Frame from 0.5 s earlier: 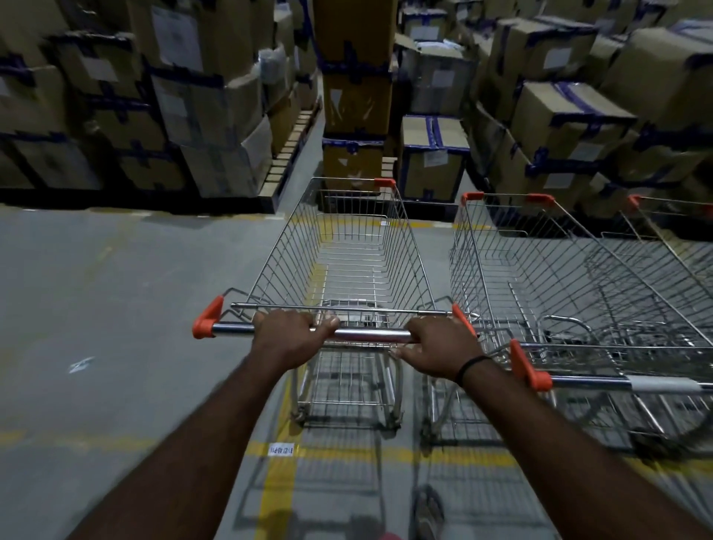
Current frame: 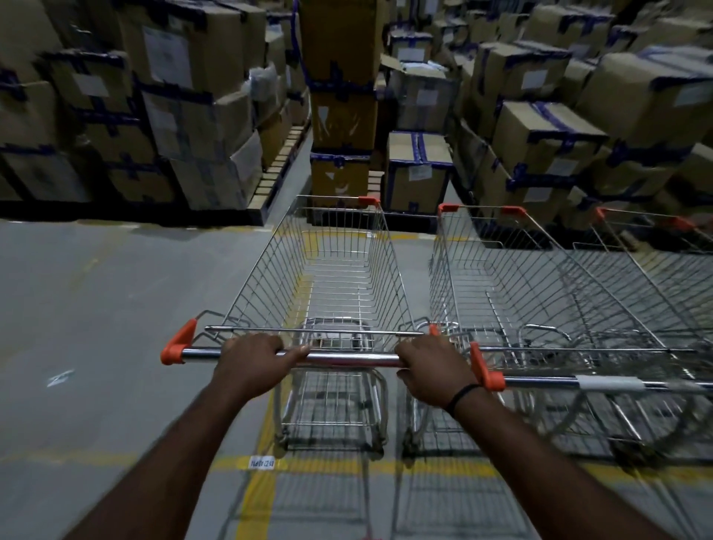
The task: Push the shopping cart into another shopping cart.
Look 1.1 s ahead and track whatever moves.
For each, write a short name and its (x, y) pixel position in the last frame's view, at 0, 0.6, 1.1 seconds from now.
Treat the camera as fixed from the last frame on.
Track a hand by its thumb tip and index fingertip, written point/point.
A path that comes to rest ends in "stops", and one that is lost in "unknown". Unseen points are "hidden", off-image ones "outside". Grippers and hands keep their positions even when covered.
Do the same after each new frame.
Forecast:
metal shopping cart with orange corners: (329, 303) (350, 321) (345, 333)
left hand: (309, 347)/(275, 363) (308, 375)/(274, 388) (319, 391)/(285, 398)
right hand: (399, 370)/(401, 359) (429, 386)/(419, 383) (438, 396)/(429, 391)

